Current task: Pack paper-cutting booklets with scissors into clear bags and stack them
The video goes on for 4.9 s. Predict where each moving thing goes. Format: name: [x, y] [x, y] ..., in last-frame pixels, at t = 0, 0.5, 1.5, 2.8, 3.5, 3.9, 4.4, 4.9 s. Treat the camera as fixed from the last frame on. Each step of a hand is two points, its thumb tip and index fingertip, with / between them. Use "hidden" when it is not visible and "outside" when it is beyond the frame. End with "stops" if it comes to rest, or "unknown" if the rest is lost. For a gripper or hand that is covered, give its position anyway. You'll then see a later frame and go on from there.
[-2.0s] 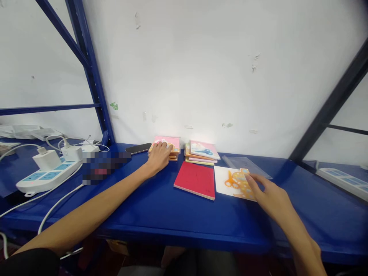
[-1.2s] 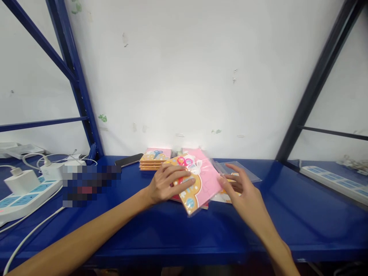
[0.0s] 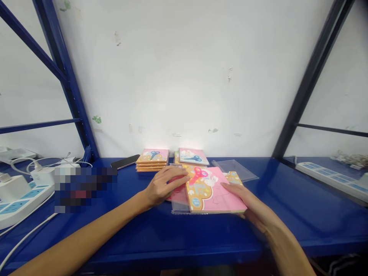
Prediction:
pink paper booklet: [214, 190] [225, 183] [229, 182] [239, 181] [215, 176] [206, 177] [199, 224] [170, 237]
orange rabbit-print cover sleeve: [200, 189] [212, 182] [216, 180] [224, 179] [215, 195] [224, 190] [242, 209] [262, 229]
pink scissors: [199, 175] [211, 170] [215, 169] hidden hidden hidden [214, 179] [214, 179]
clear plastic bag: [193, 192] [184, 187] [160, 155] [155, 155] stops
left hand: [178, 182]/[191, 178] [174, 173]/[184, 173] [162, 165]/[173, 156] [197, 184]/[204, 164] [197, 180]/[197, 179] [200, 183]/[203, 188] [181, 223]/[179, 236] [156, 242]/[153, 251]
right hand: [222, 181]/[218, 189] [233, 177]/[231, 184] [238, 176]/[236, 184] [250, 176]/[247, 182] [245, 173]/[219, 189] [229, 178]/[224, 184] unknown

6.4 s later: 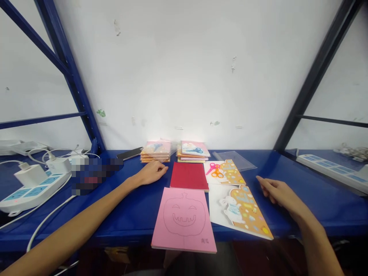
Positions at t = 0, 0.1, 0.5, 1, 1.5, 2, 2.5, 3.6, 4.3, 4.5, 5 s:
pink paper booklet: [184, 216] [184, 216] [184, 216] [184, 216] [184, 216] [184, 216] [184, 216] [182, 218] [221, 231] [227, 230] [232, 222]
orange rabbit-print cover sleeve: [241, 209] [241, 209] [241, 209] [241, 209] [241, 209] [241, 209] [241, 209] [239, 213] [257, 229] [252, 225] [254, 214]
left hand: [168, 168]/[158, 175] [169, 169]/[158, 176] [169, 170]/[159, 179] [170, 170]/[159, 178] [170, 170]/[160, 179] [170, 170]/[160, 179] [169, 169]/[160, 178] [171, 243]/[181, 216] [205, 247]/[222, 230] [219, 248]/[231, 228] [225, 240]/[239, 225]

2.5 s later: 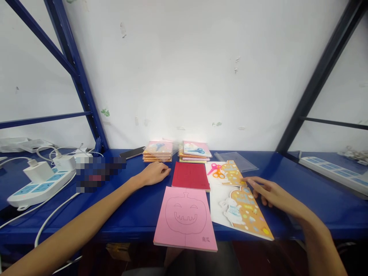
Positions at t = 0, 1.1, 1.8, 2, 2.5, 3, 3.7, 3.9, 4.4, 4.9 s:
pink paper booklet: [186, 215] [184, 216] [223, 230] [229, 230] [233, 222] [232, 219] [234, 220] [234, 214] [244, 188] [227, 184]
orange rabbit-print cover sleeve: [243, 210] [240, 213] [259, 229] [253, 225] [255, 215] [253, 208] [247, 211] [246, 206] [254, 181] [241, 187]
left hand: [171, 169]/[163, 177] [174, 239]/[184, 213] [207, 244]/[224, 228] [221, 246]/[233, 227] [226, 239]/[241, 224] [217, 242]/[240, 223] [231, 238]/[241, 232] [234, 234]/[244, 225] [224, 210]/[222, 182] [221, 179]/[217, 171]
right hand: [250, 181]/[244, 181] [244, 188]/[246, 196] [245, 186]/[254, 203] [245, 186]/[249, 202] [248, 192]/[261, 211] [252, 196]/[264, 230] [251, 206]/[249, 211] [248, 200]/[243, 201] [266, 175]/[253, 169] [246, 188]/[237, 177]

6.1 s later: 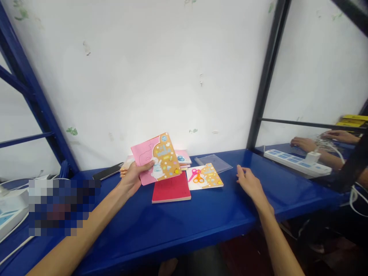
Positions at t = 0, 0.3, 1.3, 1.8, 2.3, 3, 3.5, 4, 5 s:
pink paper booklet: [152, 159] [163, 170] [164, 173] [158, 169] [160, 171] [160, 172] [159, 167] [165, 179] [168, 194]
orange rabbit-print cover sleeve: [165, 158] [174, 168] [175, 172] [168, 167] [170, 169] [169, 170] [170, 164] [177, 178] [165, 206]
clear plastic bag: [213, 162] [211, 162] [165, 160] [145, 164] [167, 162] [178, 163] [185, 163] [173, 179] [164, 195]
left hand: [158, 161]/[154, 150] [165, 171]/[163, 159] [163, 173]/[163, 162] [158, 171]/[157, 161] [159, 172]/[161, 163] [159, 172]/[161, 164] [154, 170]/[153, 167] [159, 181]/[134, 163] [154, 174]/[155, 177]
right hand: [238, 165]/[237, 168] [228, 160]/[231, 158] [203, 173]/[211, 176] [207, 169]/[213, 175] [217, 164]/[210, 160] [209, 165]/[204, 167] [199, 176]/[214, 150] [192, 183]/[188, 178] [204, 172]/[204, 175]

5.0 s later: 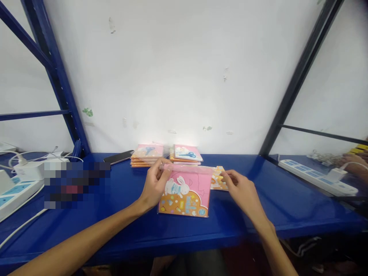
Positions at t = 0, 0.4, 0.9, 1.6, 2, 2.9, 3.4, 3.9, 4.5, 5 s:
pink paper booklet: [186, 189] [186, 189] [186, 189] [184, 190] [183, 189] [196, 206] [206, 222] [210, 231] stops
orange rabbit-print cover sleeve: [183, 201] [182, 200] [182, 199] [180, 200] [179, 199] [193, 217] [205, 234] [209, 243] stops
orange scissors: hidden hidden [215, 175] [210, 173] [194, 171] [186, 216] [195, 232] [198, 239] stops
clear plastic bag: [186, 189] [185, 189] [185, 189] [183, 190] [182, 189] [196, 207] [206, 224] [210, 233] [213, 233] [213, 234]
left hand: [173, 166]/[172, 169] [173, 164]/[172, 161] [172, 165]/[172, 163] [173, 168]/[171, 160] [172, 169]/[172, 161] [185, 178]/[180, 176] [183, 192]/[188, 195] [190, 199]/[190, 201] [198, 215]/[205, 208] [200, 221]/[208, 210]
right hand: [222, 171]/[220, 175] [214, 178]/[217, 185] [213, 178]/[218, 183] [212, 174]/[211, 169] [198, 163]/[188, 160] [214, 180]/[213, 178] [212, 194]/[214, 197] [221, 200]/[218, 204] [225, 201]/[213, 202] [223, 204]/[207, 206]

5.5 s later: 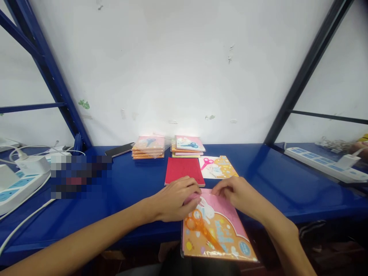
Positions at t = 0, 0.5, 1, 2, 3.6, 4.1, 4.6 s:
pink paper booklet: [216, 222] [214, 222] [231, 192] [190, 140] stops
orange rabbit-print cover sleeve: [214, 233] [213, 233] [230, 204] [188, 143] stops
orange scissors: [201, 228] [202, 229] [218, 201] [185, 142] stops
clear plastic bag: [216, 223] [214, 223] [231, 193] [190, 141] stops
red paper booklet: [185, 170] [185, 170] [185, 170] [185, 170] [188, 173] [190, 168] [194, 169]
left hand: [200, 200]/[203, 198] [194, 196]/[197, 196] [182, 175]/[184, 184] [175, 169]/[172, 161] unknown
right hand: [227, 193]/[211, 197] [236, 217]/[250, 244] [257, 195]/[253, 204] [209, 151]/[214, 164] [200, 175]/[208, 185] [202, 169]/[209, 178] [198, 165]/[202, 154]

